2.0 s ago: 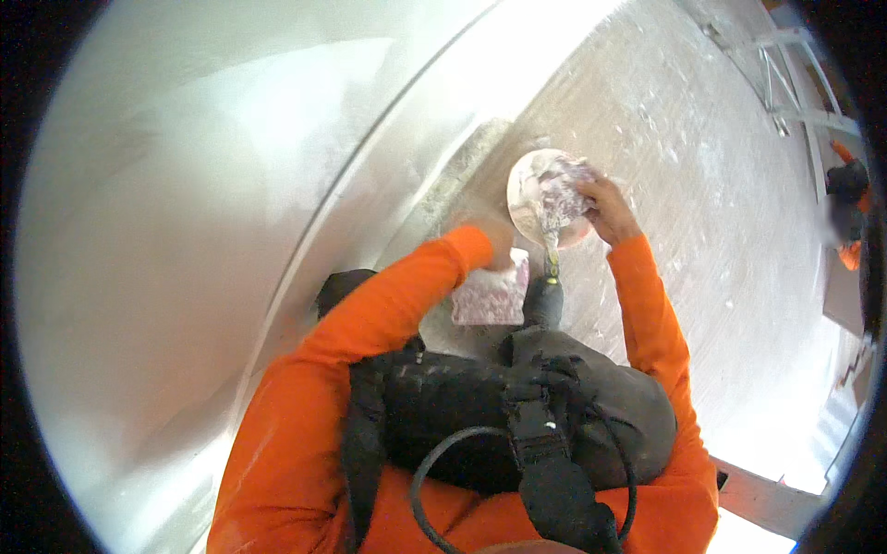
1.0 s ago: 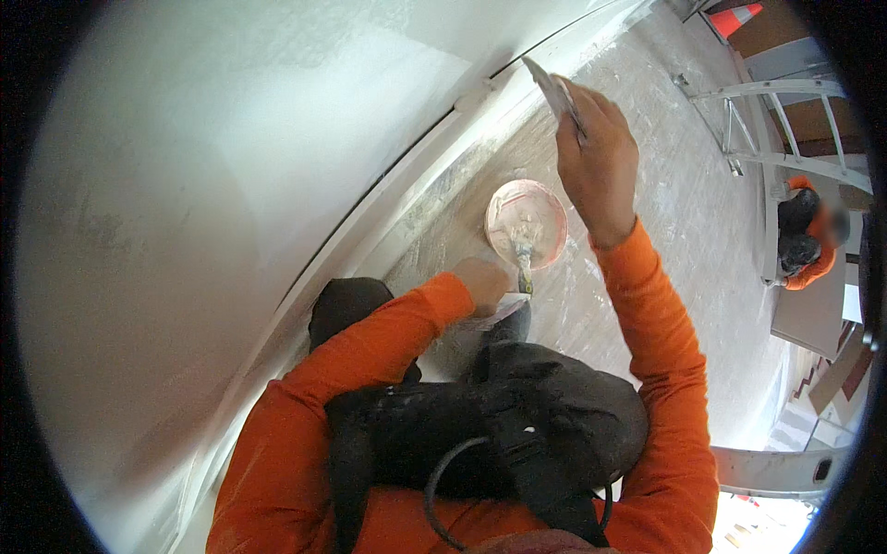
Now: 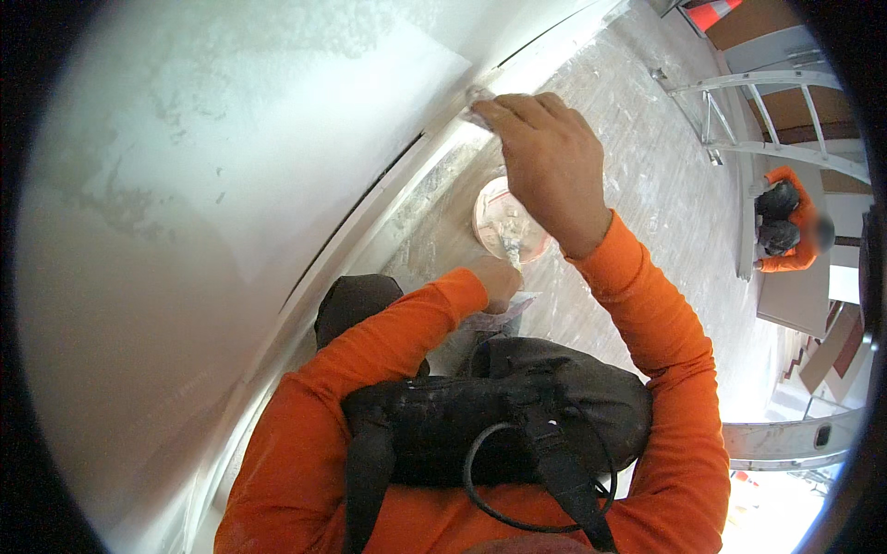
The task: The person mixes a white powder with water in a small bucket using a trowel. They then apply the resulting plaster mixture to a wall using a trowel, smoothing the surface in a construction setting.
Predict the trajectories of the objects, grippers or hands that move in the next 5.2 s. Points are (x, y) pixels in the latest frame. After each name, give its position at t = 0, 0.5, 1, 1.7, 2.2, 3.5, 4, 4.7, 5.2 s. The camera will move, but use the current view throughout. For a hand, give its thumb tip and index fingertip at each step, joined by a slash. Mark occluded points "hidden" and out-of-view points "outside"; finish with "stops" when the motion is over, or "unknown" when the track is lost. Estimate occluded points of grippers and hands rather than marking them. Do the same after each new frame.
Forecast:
small plaster-covered red scraper card: (480, 108) (532, 94) (484, 95) (447, 134) (511, 104) (524, 213) (479, 216) (553, 157) (519, 88)
large red scraper card: (499, 312) (497, 311) (493, 315) (499, 317) (492, 313) (492, 322) (481, 319) (478, 322) (483, 312)
left hand: (497, 297)/(502, 291) (500, 298)/(506, 291) (497, 299)/(500, 294) (498, 298)/(505, 291) (488, 298)/(491, 293) (482, 316)/(482, 313) (474, 313)/(472, 309) stops
right hand: (508, 137)/(481, 109) (558, 112)/(543, 88) (477, 136)/(479, 92) (492, 160)/(459, 130) (520, 123)/(528, 106) (532, 201)/(530, 196) (488, 221)/(483, 215) (566, 154)/(557, 146) (538, 116)/(530, 87)

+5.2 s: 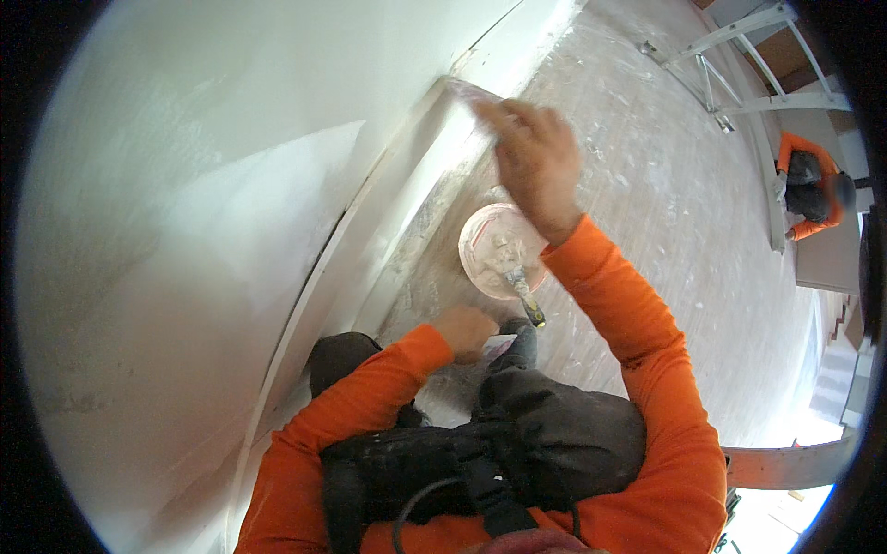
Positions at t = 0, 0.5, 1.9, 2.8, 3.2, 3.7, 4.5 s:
small plaster-covered red scraper card: (474, 102) (423, 152) (508, 237) (505, 261) (545, 172) (473, 86) (499, 143)
left hand: (481, 349)/(482, 342) (491, 353)/(490, 346) (486, 355)/(487, 346) (485, 351)/(484, 347) (479, 364)/(478, 359) (481, 364)/(483, 359) (502, 325)/(492, 310)
right hand: (504, 129)/(484, 99) (465, 169)/(432, 144) (511, 224)/(506, 217) (505, 250)/(502, 251) (560, 169)/(546, 161) (492, 114)/(479, 78) (529, 131)/(508, 117)

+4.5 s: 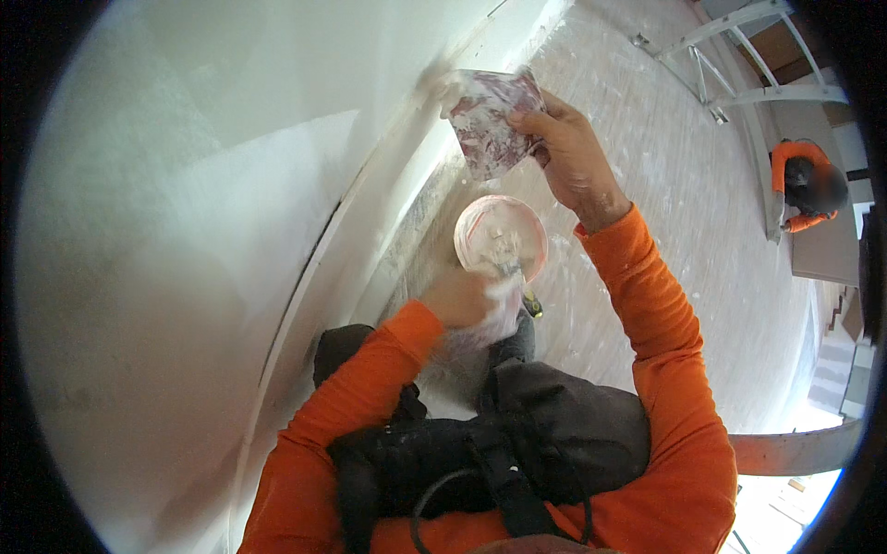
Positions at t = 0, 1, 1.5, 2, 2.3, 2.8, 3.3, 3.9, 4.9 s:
small plaster-covered red scraper card: (492, 120) (524, 211) (575, 202) (545, 213) (556, 213) (542, 208) (525, 10) outside (529, 2)
large red scraper card: (488, 313) (487, 242) (491, 213) (491, 218) (497, 217) (495, 219) (493, 228) (521, 236) (523, 249)
left hand: (498, 303)/(489, 290) (517, 276)/(522, 262) (462, 215)/(470, 203) (462, 213)/(477, 206) (468, 215)/(480, 205) (469, 238)/(484, 215) (467, 248)/(481, 229) (493, 255)/(504, 236) (489, 264)/(506, 249)
right hand: (520, 109)/(500, 97) (548, 216)/(521, 202) (582, 224)/(583, 205) (559, 232)/(552, 210) (579, 226)/(571, 215) (565, 225)/(550, 222) (521, 40)/(531, 17) (556, 7)/outside (550, 3)/outside

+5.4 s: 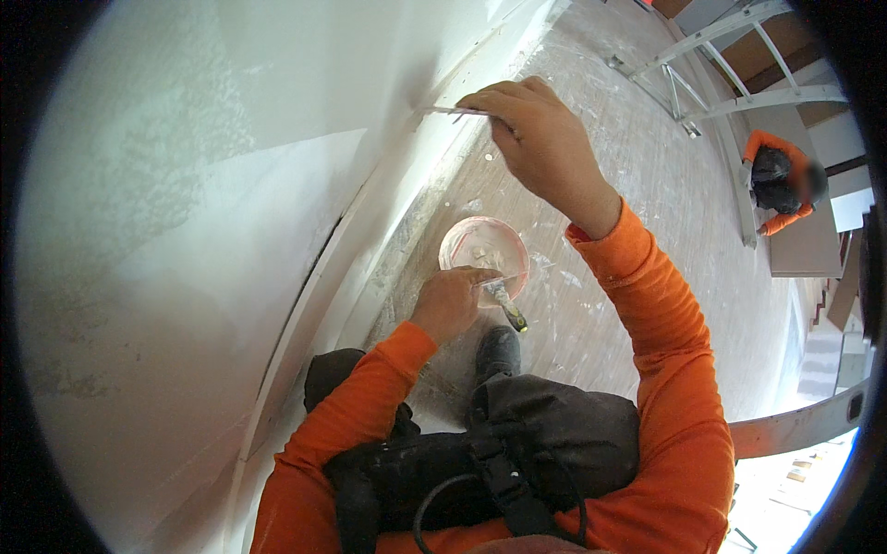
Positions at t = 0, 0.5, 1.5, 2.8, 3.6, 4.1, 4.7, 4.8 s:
small plaster-covered red scraper card: (459, 111) (490, 60) (515, 52) (480, 140) (468, 112) (445, 190) (436, 203) (415, 192)
large red scraper card: (493, 281) (492, 275) (509, 287) (517, 290) (495, 302) (509, 315) (510, 321) (513, 324)
left hand: (476, 290)/(495, 274) (458, 291)/(475, 275) (476, 298)/(490, 285) (480, 305)/(499, 287) (471, 310)/(488, 299) (479, 323)/(482, 319) (481, 330)/(488, 318) (485, 316)/(489, 308)
right hand: (501, 115)/(474, 99) (505, 95)/(497, 64) (541, 70)/(521, 48) (509, 169)/(491, 138) (474, 144)/(470, 123) (466, 217)/(449, 181) (478, 244)/(437, 204) (458, 241)/(417, 201)

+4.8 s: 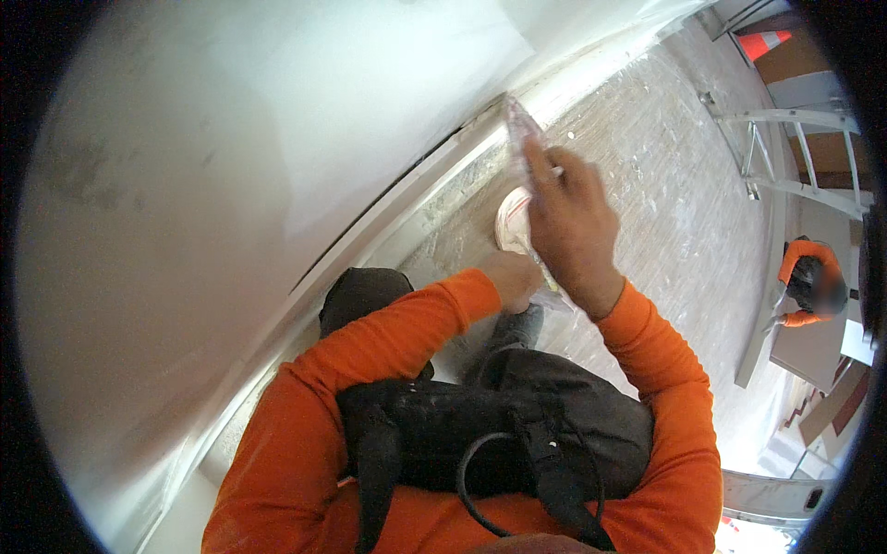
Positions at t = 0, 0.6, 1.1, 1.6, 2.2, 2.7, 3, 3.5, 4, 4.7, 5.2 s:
small plaster-covered red scraper card: (525, 136) (475, 189) (648, 28) (616, 55) (473, 191) (667, 49) (602, 62) (608, 48) (653, 46) (658, 66) (639, 45)
left hand: (525, 281)/(530, 275) (555, 274)/(568, 255) (504, 286)/(512, 283) (512, 292)/(523, 289) (531, 279)/(546, 273) (505, 287)/(518, 285) (507, 291)/(514, 289) (506, 289)/(504, 288) (509, 292)/(521, 289) stops
right hand: (547, 199)/(528, 145) (528, 209)/(491, 169) (672, 47)/(662, 36) (641, 80)/(627, 57) (505, 235)/(481, 204) (666, 61)/(670, 56) (598, 88)/(608, 61) (595, 78)/(611, 54) (663, 62)/(657, 43) (667, 87)/(664, 62) (654, 65)/(645, 46)

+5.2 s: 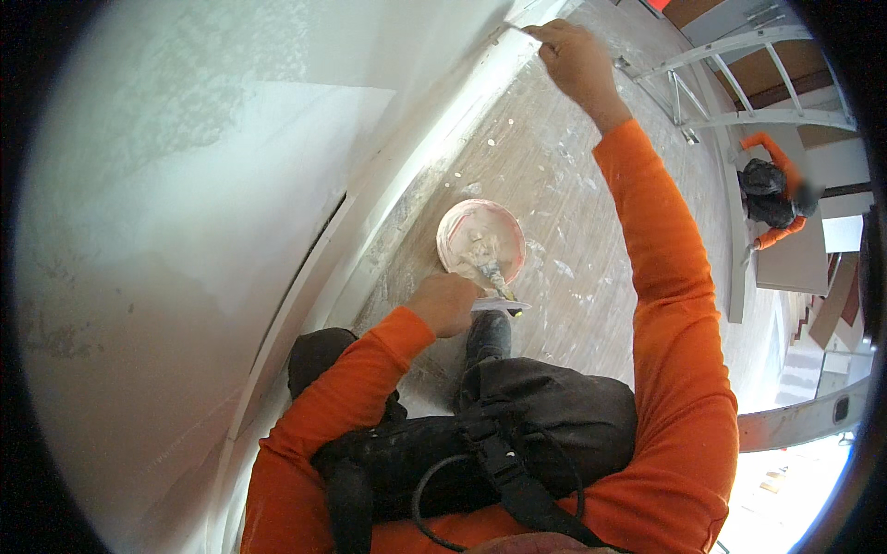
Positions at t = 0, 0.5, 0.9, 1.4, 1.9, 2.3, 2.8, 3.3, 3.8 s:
small plaster-covered red scraper card: (524, 30) (549, 71) (480, 85) (528, 38) (547, 37) (465, 86) (557, 17) (506, 51) (420, 145)
left hand: (464, 311)/(475, 304) (463, 312)/(473, 305) (460, 313)/(472, 307) (461, 311)/(474, 304) (469, 309)/(480, 302) (463, 307)/(474, 299) (467, 312)/(481, 304) (470, 313)/(493, 303) (469, 312)/(482, 306)
right hand: (545, 45)/(531, 29) (565, 95)/(558, 83) (478, 117)/(485, 97) (523, 56)/(533, 33) (560, 58)/(553, 32) (508, 109)/(483, 78) (564, 22)/(550, 7) (534, 66)/(513, 46) (477, 165)/(443, 135)

